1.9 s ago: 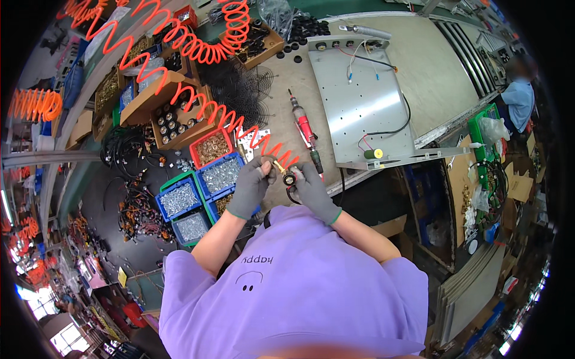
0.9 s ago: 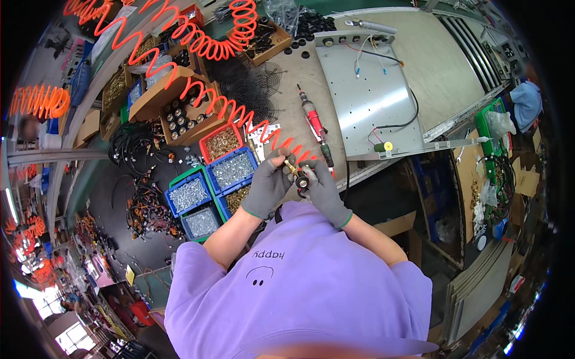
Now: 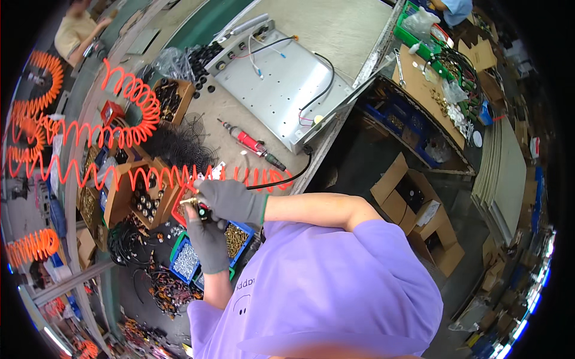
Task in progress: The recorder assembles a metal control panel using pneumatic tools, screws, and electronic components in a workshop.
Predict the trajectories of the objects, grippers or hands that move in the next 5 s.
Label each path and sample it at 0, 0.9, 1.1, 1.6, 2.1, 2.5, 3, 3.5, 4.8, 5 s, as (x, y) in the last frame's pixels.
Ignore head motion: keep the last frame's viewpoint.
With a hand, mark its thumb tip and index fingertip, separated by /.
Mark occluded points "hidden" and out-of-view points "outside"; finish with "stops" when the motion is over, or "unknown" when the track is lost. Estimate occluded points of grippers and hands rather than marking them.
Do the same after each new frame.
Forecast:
brass valve with black cable: (199, 208) (286, 32) hidden hidden hidden hidden hidden hidden hidden hidden
small brass nut: hidden (373, 150) (370, 127) (354, 108) (351, 108) (353, 108) (351, 108) (345, 110) (348, 107) (350, 108)
left hand: (188, 209)/(203, 199) (301, 29)/(318, 23) (322, 93)/(326, 91) (330, 106)/(336, 104) (338, 108)/(338, 104) (357, 97)/(355, 98) (353, 96)/(350, 97) (359, 93)/(356, 93) (345, 96)/(341, 94) (350, 96)/(348, 98)
right hand: (201, 203)/(199, 183) (358, 158)/(358, 153) (356, 133)/(357, 132) (342, 114)/(344, 114) (341, 114)/(343, 114) (341, 113)/(343, 110) (342, 112)/(342, 114) (339, 110)/(332, 121) (340, 113)/(339, 117) (339, 115)/(341, 112)

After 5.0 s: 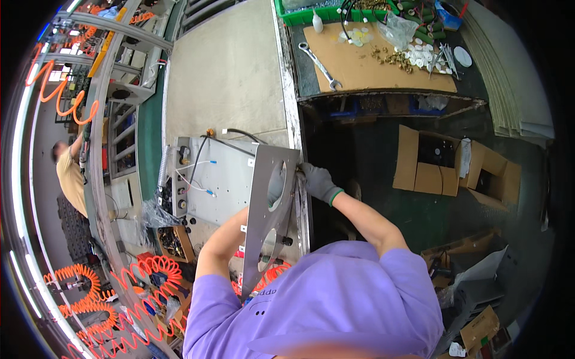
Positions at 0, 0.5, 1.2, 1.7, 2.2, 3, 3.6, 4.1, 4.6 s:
small brass nut: (298, 170) (298, 167) (287, 137) stops
left hand: (287, 162)/(290, 161) (291, 186)/(287, 166) (283, 139)/(281, 125) (271, 146)/(263, 139) (226, 298)/(225, 293) (246, 271)/(245, 266) (293, 246)/(297, 243) (311, 229)/(312, 222) (314, 231)/(315, 226)
right hand: (298, 174)/(300, 166) (298, 167)/(298, 167) (320, 85)/(329, 74) (334, 77)/(341, 71) (364, 201)/(364, 198) (343, 219)/(343, 215) (443, 83)/(443, 77) (440, 80)/(442, 73) (453, 72)/(451, 69)

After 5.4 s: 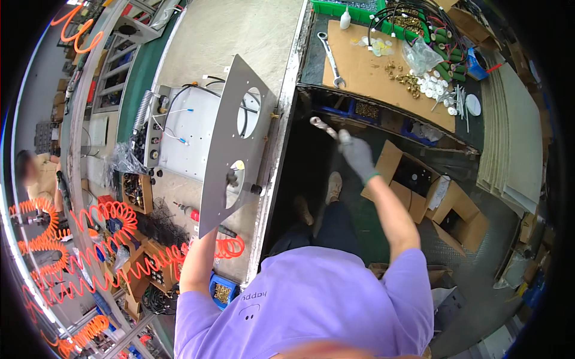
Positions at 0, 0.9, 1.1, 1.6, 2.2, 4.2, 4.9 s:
offset ring wrench: (327, 129) (277, 133) (313, 140) (322, 123) (311, 121) (304, 133) (301, 148)
left hand: (223, 172)/(224, 169) (249, 125)/(244, 124) (267, 123)/(264, 120) (279, 118)/(268, 114) (274, 114)/(264, 114) (286, 118)/(286, 113) (287, 126)/(289, 123)
right hand: (342, 132)/(341, 147) (285, 138)/(283, 152) (304, 145)/(296, 156) (319, 121)/(315, 116) (310, 129)/(305, 122) (309, 124)/(303, 137) (298, 152)/(291, 159)

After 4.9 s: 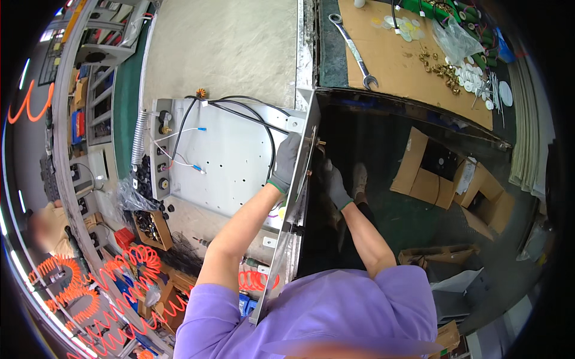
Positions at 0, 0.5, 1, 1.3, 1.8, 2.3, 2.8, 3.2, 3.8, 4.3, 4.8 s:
grey metal panel chassis: (234, 162) (234, 162) (234, 162) (234, 162) (224, 178) (233, 174) (236, 153) (217, 148) (214, 163) stops
offset ring wrench: (324, 157) (324, 153) (388, 107) (395, 55) hidden hidden hidden hidden hidden hidden hidden
left hand: (309, 146)/(310, 140) (310, 140)/(310, 129) (285, 143)/(289, 128) (235, 130)/(238, 121) (204, 190)/(200, 174) (167, 164)/(166, 160) (216, 219)/(216, 219) (243, 244)/(246, 239) (224, 253)/(223, 252) (185, 247)/(183, 246) (184, 243)/(182, 241)
right hand: (322, 162)/(313, 169) (322, 160)/(314, 169) (390, 125)/(392, 123) (406, 81)/(407, 67) (327, 184)/(323, 163) (319, 172)/(322, 139) outside/(176, 15) (140, 77)/(151, 67) (166, 214)/(166, 211) (166, 229)/(169, 230) (162, 224)/(162, 223)

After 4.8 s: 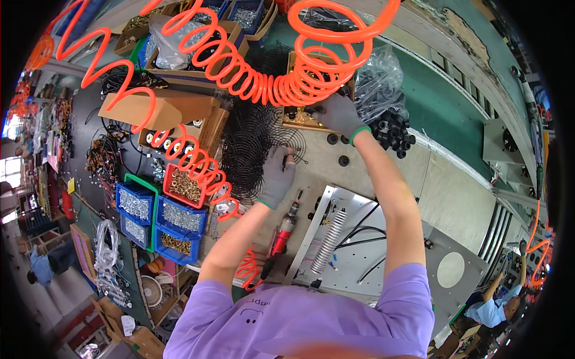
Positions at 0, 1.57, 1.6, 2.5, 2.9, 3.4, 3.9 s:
black and brass stem fitting: hidden (332, 99) (337, 96) (315, 106) (317, 108) (317, 114) (317, 114)
left hand: (289, 157)/(291, 151) (305, 108)/(309, 94) (309, 107)/(312, 93) (311, 113)/(311, 94) (308, 113)/(314, 97) (306, 117)/(315, 102) (305, 117)/(314, 103)
right hand: (319, 114)/(316, 107) (331, 113)/(339, 108) (334, 108)/(341, 105) (335, 107)/(332, 100) (342, 116)/(330, 108) (347, 119)/(335, 110) (343, 121)/(333, 117)

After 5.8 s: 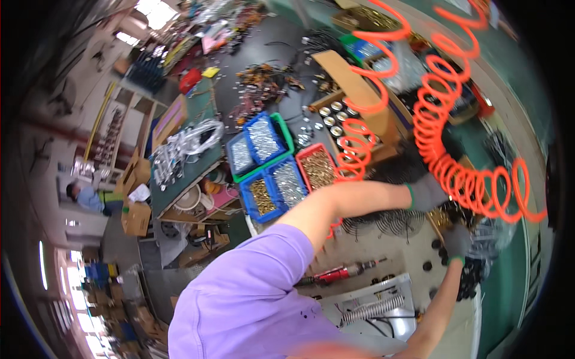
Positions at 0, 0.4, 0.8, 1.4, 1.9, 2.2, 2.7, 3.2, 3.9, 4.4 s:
red pneumatic screwdriver: (340, 273) (340, 273) (340, 273) (340, 273) (340, 273) (340, 273) (351, 259) (350, 247) (336, 250) (336, 250)
black and brass stem fitting: hidden hidden hidden (349, 358) (382, 313) (389, 292) (383, 283) stops
left hand: (444, 194)/(457, 184) (416, 234)/(428, 219) (383, 278)/(393, 268) (338, 285)/(345, 278) (328, 280)/(336, 274) (332, 277)/(340, 272) (340, 264)/(354, 250) (340, 270)/(359, 255) (348, 282)/(354, 268) (346, 283)/(357, 271)
right hand: (444, 227)/(453, 227) (468, 258)/(472, 248) (421, 341)/(430, 328) outside/(355, 354) (376, 314)/(383, 309) (390, 298)/(393, 286) (384, 286)/(386, 283) (380, 288)/(381, 284) (393, 294)/(393, 281) (385, 291)/(385, 281)

